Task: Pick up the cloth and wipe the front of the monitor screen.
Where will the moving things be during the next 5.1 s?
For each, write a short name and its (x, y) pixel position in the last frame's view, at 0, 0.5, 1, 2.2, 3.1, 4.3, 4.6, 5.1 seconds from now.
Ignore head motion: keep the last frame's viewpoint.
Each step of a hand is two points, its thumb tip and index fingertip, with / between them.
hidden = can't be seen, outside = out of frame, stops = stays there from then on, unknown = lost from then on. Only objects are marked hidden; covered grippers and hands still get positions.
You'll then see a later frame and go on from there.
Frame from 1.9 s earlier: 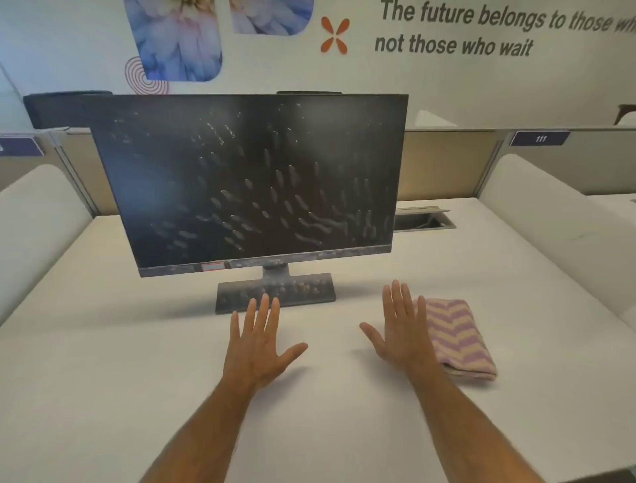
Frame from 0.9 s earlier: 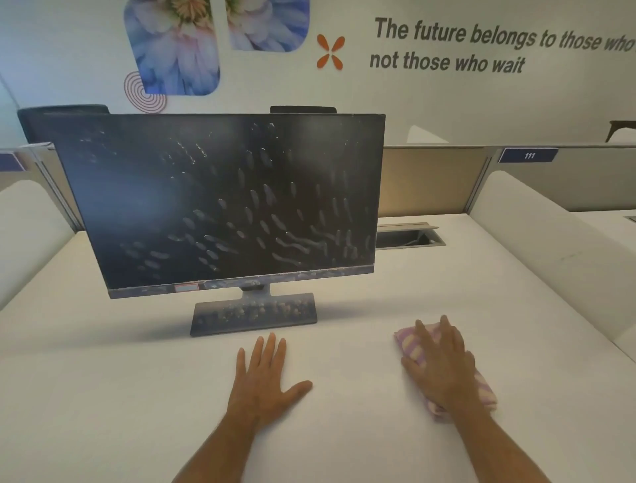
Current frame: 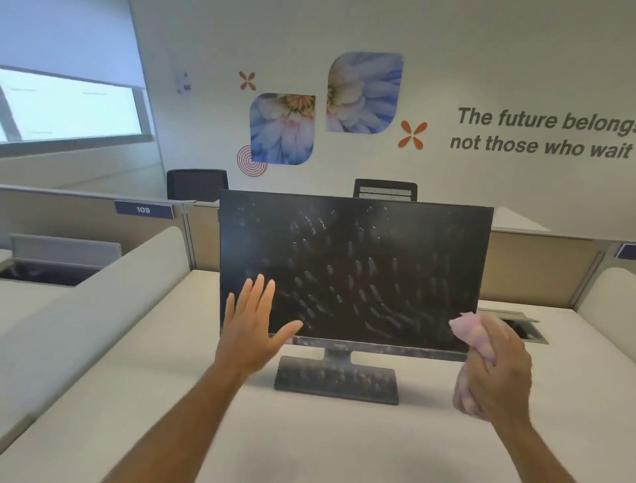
pink and purple zigzag cloth: (475, 361) (289, 213) (249, 203) (252, 214) (288, 213) (322, 221) (330, 217) (358, 204)
left hand: (293, 312)/(269, 277) (211, 189)/(216, 188) (220, 183)/(225, 196) (223, 183)/(227, 196) (239, 174)/(242, 168) (293, 184)/(292, 191) (294, 189)/(288, 193) (297, 191)/(285, 196)
right hand: (470, 336)/(466, 319) (287, 233)/(271, 202) (253, 227)/(236, 206) (259, 230)/(237, 217) (291, 234)/(266, 219) (321, 245)/(296, 235) (328, 241)/(303, 228) (349, 222)/(332, 198)

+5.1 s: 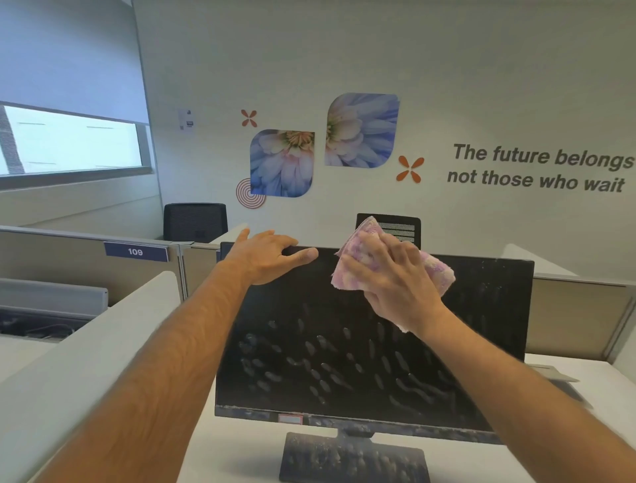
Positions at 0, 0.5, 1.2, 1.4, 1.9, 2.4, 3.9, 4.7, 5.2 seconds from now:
pink and purple zigzag cloth: (390, 267) (391, 285) (428, 271) (421, 286) (451, 272) (453, 293) (539, 289) (528, 318) (545, 318)
left hand: (314, 248)/(296, 247) (316, 254)/(296, 242) (320, 256)/(296, 242) (322, 255)/(296, 240) (359, 259)/(325, 237) (409, 270)/(372, 242) (420, 272)/(376, 248) stops
right hand: (371, 279)/(352, 253) (382, 297)/(353, 278) (408, 283)/(388, 255) (406, 305)/(378, 287) (426, 287)/(409, 259) (435, 315)/(408, 293) (507, 293)/(497, 265) (510, 330)/(488, 307) (520, 329)/(503, 303)

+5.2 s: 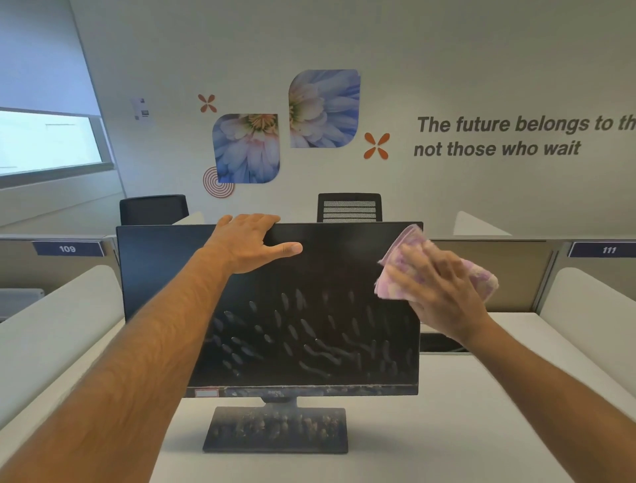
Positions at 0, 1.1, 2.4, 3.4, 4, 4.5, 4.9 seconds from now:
pink and purple zigzag cloth: (433, 274) (438, 332) (424, 299) (390, 298) (377, 295) (351, 319) (343, 308)
left hand: (299, 242)/(277, 219) (298, 247)/(276, 217) (298, 246)/(276, 217) (267, 245)/(255, 214) (238, 243)/(232, 214) (217, 243)/(214, 214) (206, 243)/(206, 213)
right hand: (415, 286)/(397, 263) (433, 356)/(398, 342) (410, 315)/(392, 285) (376, 322)/(355, 289) (365, 324)/(343, 292) (360, 346)/(319, 325) (345, 337)/(310, 309)

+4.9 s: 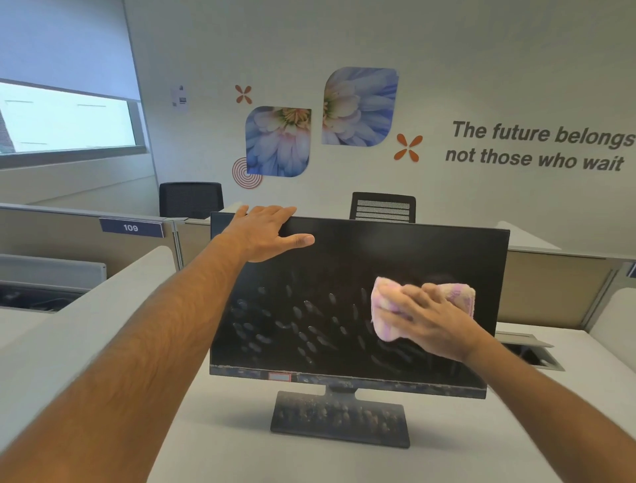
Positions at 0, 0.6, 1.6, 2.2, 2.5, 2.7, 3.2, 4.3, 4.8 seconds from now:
pink and purple zigzag cloth: (419, 309) (399, 322) (378, 310) (367, 305) (361, 293) (362, 279) (338, 291) (293, 290) (279, 284)
left hand: (310, 235)/(293, 206) (298, 234)/(284, 206) (284, 233)/(271, 208) (278, 232)/(268, 209) (267, 228)/(254, 211) (265, 227)/(251, 215) (264, 226)/(250, 215) (249, 214)/(243, 230) (248, 214)/(239, 229)
right hand: (418, 337)/(387, 306) (402, 340)/(370, 319) (377, 325)/(346, 304) (365, 327)/(333, 308) (350, 316)/(323, 293) (349, 295)/(328, 267) (331, 311)/(303, 296) (283, 313)/(258, 291) (270, 297)/(248, 273)

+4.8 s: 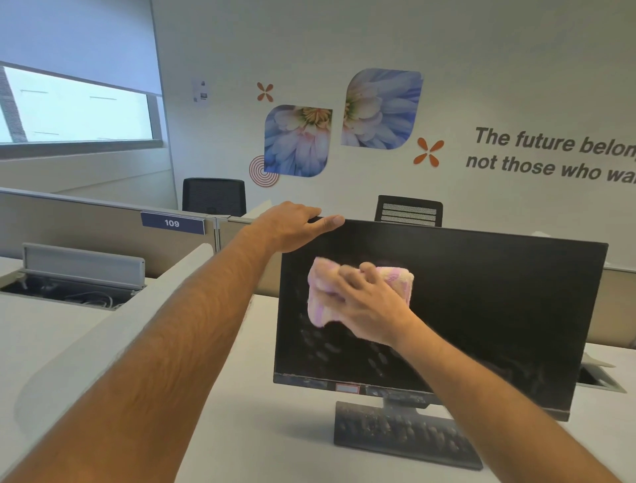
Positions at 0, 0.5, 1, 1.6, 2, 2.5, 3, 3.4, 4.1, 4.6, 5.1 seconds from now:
pink and purple zigzag cloth: (356, 291) (340, 279) (313, 305) (323, 309) (321, 340) (345, 321) (359, 318) (364, 333) (391, 343) (421, 320) (427, 348)
left hand: (343, 217)/(316, 231) (348, 219)/(320, 225) (340, 215)/(313, 232) (341, 219)/(321, 211) (344, 224)/(321, 217) (346, 227)/(321, 216) (349, 227)/(319, 218) (349, 228)/(318, 220) (360, 229)/(319, 228) (362, 232)/(321, 224) (380, 234)/(338, 230)
right hand: (344, 303)/(324, 278) (321, 291)/(311, 260) (301, 320)/(281, 300) (305, 334)/(287, 312) (318, 359)/(292, 342) (332, 340)/(313, 317) (346, 349)/(324, 329) (364, 354)/(336, 336) (395, 369)/(362, 349) (409, 345)/(387, 316) (431, 377)/(396, 356)

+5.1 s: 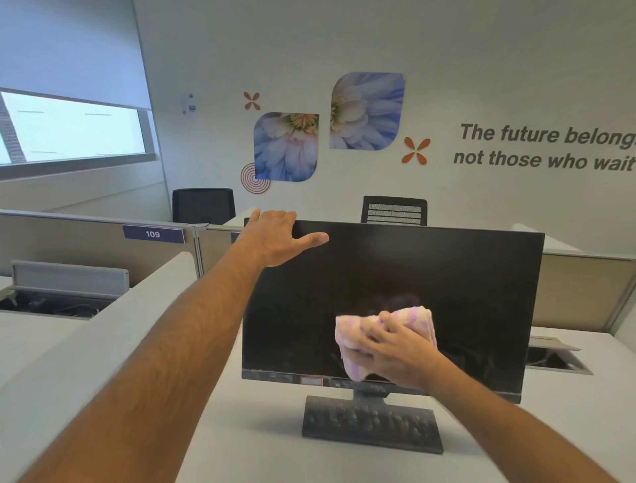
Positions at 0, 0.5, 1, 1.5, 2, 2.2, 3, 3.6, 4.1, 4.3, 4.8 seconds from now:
pink and purple zigzag cloth: (384, 340) (395, 331) (413, 327) (428, 348) (457, 325) (458, 343) (504, 340) (514, 364) (542, 358) (540, 375) (540, 401)
left hand: (324, 234)/(292, 232) (333, 237)/(301, 225) (345, 240)/(315, 218) (362, 243)/(329, 219) (379, 244)/(343, 222) (386, 244)/(350, 221) (408, 247)/(367, 220) (419, 248)/(376, 221) (425, 249)/(381, 222) stops
right hand: (389, 366)/(354, 348) (397, 349)/(369, 325) (404, 352)/(377, 327) (437, 370)/(403, 347) (446, 357)/(425, 322) (464, 376)/(429, 345) (492, 366)/(474, 331) (525, 398)/(484, 367) (539, 381)/(510, 351) (549, 416)/(506, 382) (564, 454)/(513, 403)

